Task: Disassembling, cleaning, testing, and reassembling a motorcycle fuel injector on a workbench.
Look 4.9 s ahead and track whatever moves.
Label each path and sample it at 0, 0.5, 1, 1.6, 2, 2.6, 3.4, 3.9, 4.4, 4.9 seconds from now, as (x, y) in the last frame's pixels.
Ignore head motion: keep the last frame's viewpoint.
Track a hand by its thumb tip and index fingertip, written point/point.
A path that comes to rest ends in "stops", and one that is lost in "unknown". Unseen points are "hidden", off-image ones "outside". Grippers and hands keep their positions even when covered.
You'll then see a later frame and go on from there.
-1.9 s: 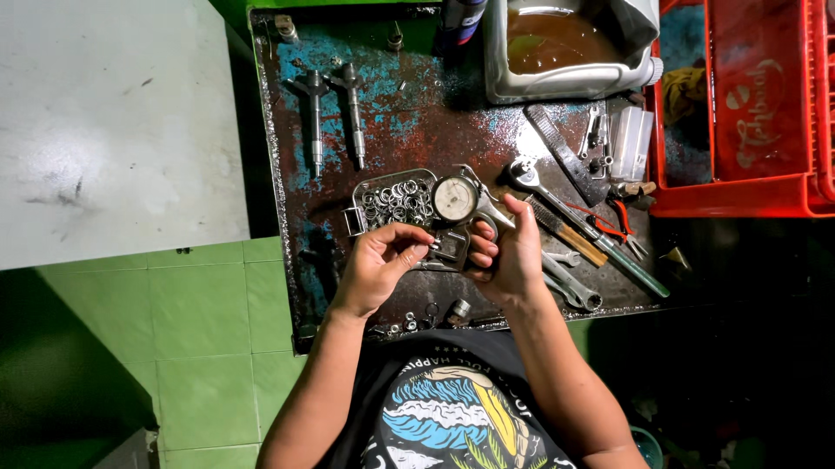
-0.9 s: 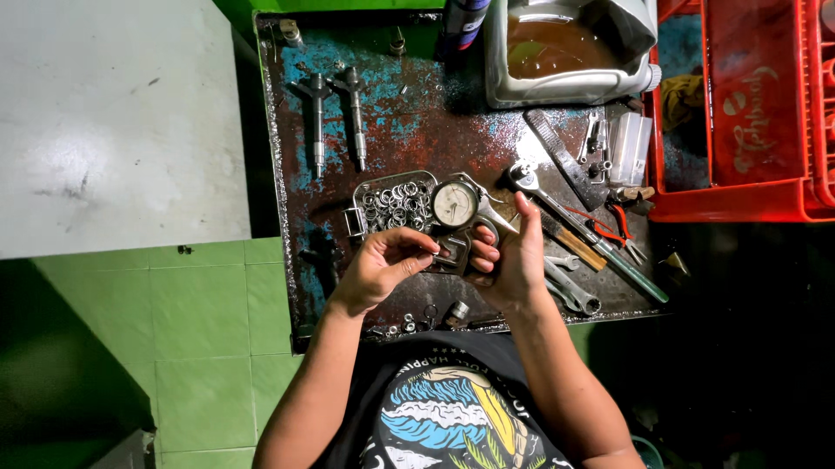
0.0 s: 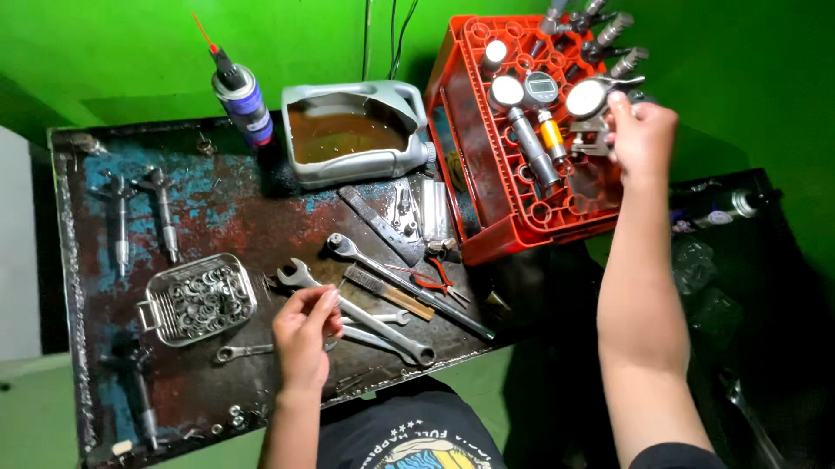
digital gauge with yellow adapter: (545, 109) (545, 109) (545, 109) (545, 109) (545, 109) (545, 109) (545, 109) (540, 96) (583, 135) (517, 217)
cylindrical injector solenoid cap: (285, 392) (285, 392) (285, 392) (296, 390) (284, 352) (368, 282) (437, 277) (425, 301) (447, 273) (463, 294)
tiny metal shim: (334, 289) (363, 287) (324, 326) hidden hidden hidden hidden hidden hidden hidden
left hand: (332, 296)/(330, 293) (356, 295)/(361, 287) (327, 332)/(325, 324) (302, 393)/(290, 388) (295, 355)/(284, 349) (382, 288)/(366, 272) (451, 287)/(439, 266) (455, 297)/(445, 304) (480, 269)/(465, 277) (505, 283)/(493, 262)
right hand: (613, 95)/(606, 123) (612, 131)/(617, 123) (344, 278)/(350, 266) (353, 156)/(349, 140) (340, 126)/(353, 127) (393, 249)/(393, 252) (483, 246)/(496, 237) (539, 122)/(551, 124) (567, 161)/(569, 159) (503, 229)/(483, 230)

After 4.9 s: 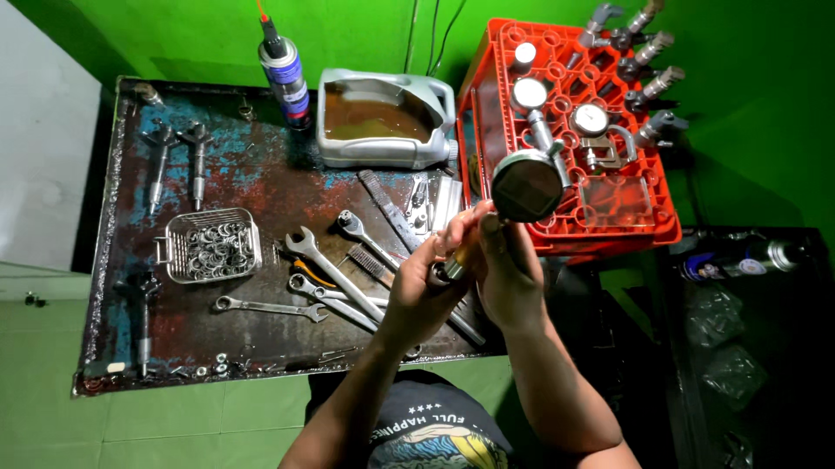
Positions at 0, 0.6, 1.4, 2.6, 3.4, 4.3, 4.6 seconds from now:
digital gauge with yellow adapter: (506, 208) (460, 217) (476, 216) (580, 115) hidden hidden hidden
wire basket of washers: (211, 246) (211, 246) (211, 246) (211, 246) (263, 208) (289, 187) (289, 187)
cylindrical injector solenoid cap: (440, 274) (421, 287) (433, 284) (184, 311) (79, 280) (117, 167) (200, 103)
left hand: (484, 271)/(475, 248) (451, 280)/(443, 224) (460, 278)/(459, 245) (224, 296)/(212, 305) (130, 280)/(123, 266) (170, 174)/(165, 169) (223, 117)/(226, 114)
right hand: (488, 216)/(470, 215) (441, 233)/(425, 201) (454, 233)/(436, 208) (567, 129)/(587, 119) (300, 216)/(306, 214) (250, 154)/(260, 153) (244, 148)/(250, 146)

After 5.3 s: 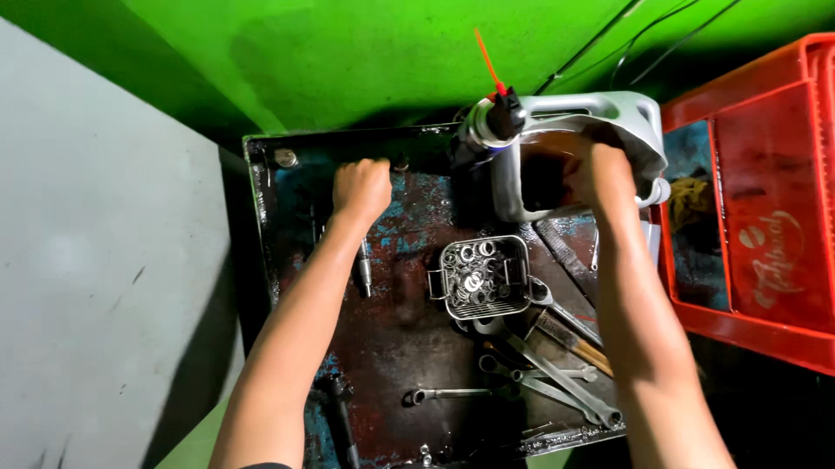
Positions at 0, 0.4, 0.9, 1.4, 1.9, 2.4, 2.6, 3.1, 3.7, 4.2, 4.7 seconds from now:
cylindrical injector solenoid cap: (380, 223) (387, 253) (404, 393) (436, 465) outside outside outside outside outside outside outside
fuel injector body: (342, 417) (342, 417) (342, 417) (342, 417) (342, 417) (342, 417) (342, 417) (342, 417) (342, 417) (344, 398) outside
left hand: (380, 176)/(381, 178) (412, 242)/(413, 246) (437, 381)/(437, 377) outside/(463, 454) outside/(480, 454) outside/(475, 437) outside/(469, 428) outside/(472, 436) outside outside outside
right hand: (550, 182)/(554, 173) (571, 161)/(567, 159) (448, 389)/(445, 387) (472, 435)/(479, 432) outside (468, 463)/(475, 445) (489, 463)/(485, 439) outside outside (326, 430)/(350, 424) outside

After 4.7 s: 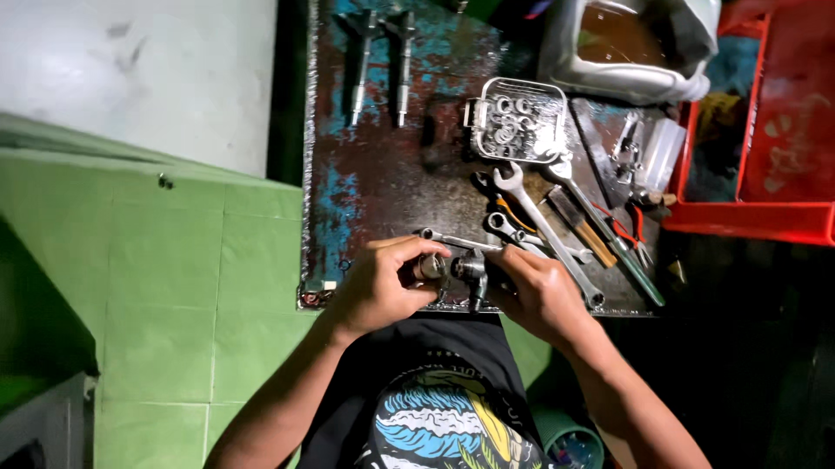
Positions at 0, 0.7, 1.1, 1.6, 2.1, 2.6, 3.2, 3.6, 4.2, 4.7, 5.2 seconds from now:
cylindrical injector solenoid cap: (429, 267) (476, 263) (475, 249) (470, 224) (462, 218) (459, 207) (454, 214) (452, 222) (449, 232) (480, 235) (461, 244)
fuel injector body: (488, 274) (535, 270) (522, 254) (507, 238) (492, 236) (503, 222) (495, 227) (493, 232) (490, 240) (519, 248) (503, 253)
left hand: (438, 283)/(449, 256) (464, 271)/(488, 245) (454, 259)/(455, 246) (451, 227)/(451, 211) (443, 202)/(444, 208) (438, 210)/(437, 202) (443, 217)/(438, 210) (444, 213)/(438, 207) (432, 238)/(426, 233) (460, 213)/(456, 224) (445, 263)/(440, 260)
right hand: (486, 288)/(486, 265) (506, 311)/(529, 237) (503, 288)/(515, 227) (484, 245)/(497, 227) (493, 198)/(481, 241) (472, 232)/(486, 205) (466, 248)/(498, 193) (459, 243)/(467, 215) (471, 260)/(482, 199) (473, 284)/(485, 223) (483, 285)/(502, 218)

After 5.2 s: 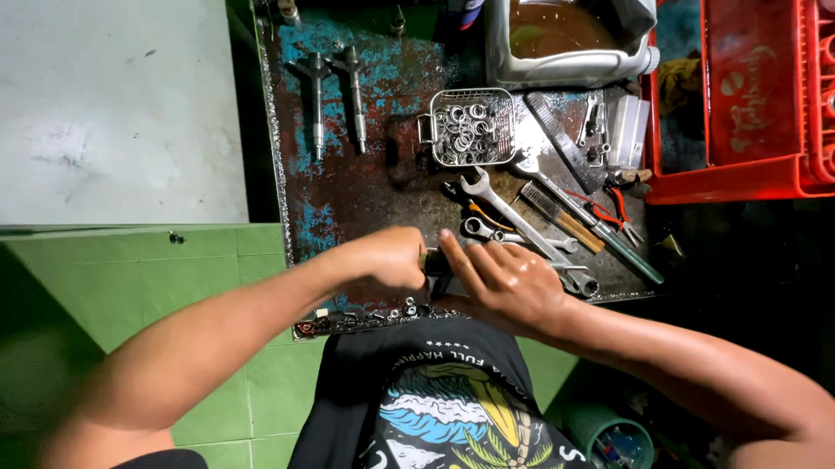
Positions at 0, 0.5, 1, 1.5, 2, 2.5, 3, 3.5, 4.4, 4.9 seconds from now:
cylindrical injector solenoid cap: (427, 259) (437, 250) (423, 238) (430, 240) (428, 245) (423, 253) (424, 258) (433, 265) (417, 247) (422, 243)
fuel injector body: (447, 266) (459, 263) (444, 245) (454, 251) (449, 249) (453, 257) (446, 260) (447, 270) (435, 255) (459, 254)
left hand: (413, 280)/(410, 278) (415, 251)/(415, 258) (408, 247)/(406, 238) (423, 226)/(416, 230) (415, 263)/(410, 252) (413, 270)/(412, 261) (408, 270)/(408, 266) (425, 285)/(416, 274) (401, 244)/(401, 243) (395, 244)/(412, 226)
right hand: (439, 298)/(440, 233) (457, 233)/(449, 268) (422, 281)/(447, 219) (442, 248)/(442, 263) (435, 280)/(445, 223) (439, 293)/(442, 223) (441, 298)/(440, 219) (443, 292)/(448, 241) (414, 278)/(434, 233) (419, 294)/(437, 232)

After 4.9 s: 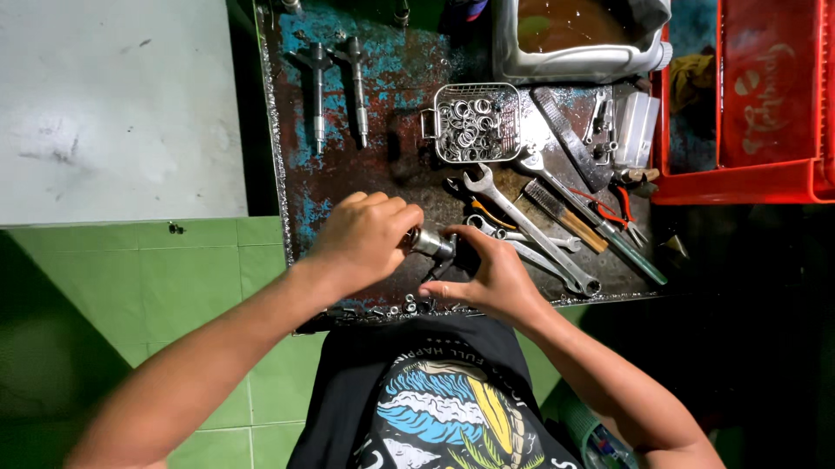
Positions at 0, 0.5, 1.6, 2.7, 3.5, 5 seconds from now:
cylindrical injector solenoid cap: (423, 241) (422, 253) (421, 257) (419, 256) (414, 265) (409, 257)
fuel injector body: (461, 254) (461, 264) (447, 263) (434, 271) (436, 276) (440, 257)
left hand: (395, 241)/(413, 224) (398, 240)/(411, 237) (409, 267)/(405, 257) (408, 251)/(403, 253) (403, 267)/(403, 263) (401, 276)/(404, 258)
right hand: (419, 294)/(438, 231) (423, 306)/(439, 243) (425, 301)/(441, 240) (422, 267)/(437, 289) (416, 289)/(442, 291) (417, 279)/(431, 253)

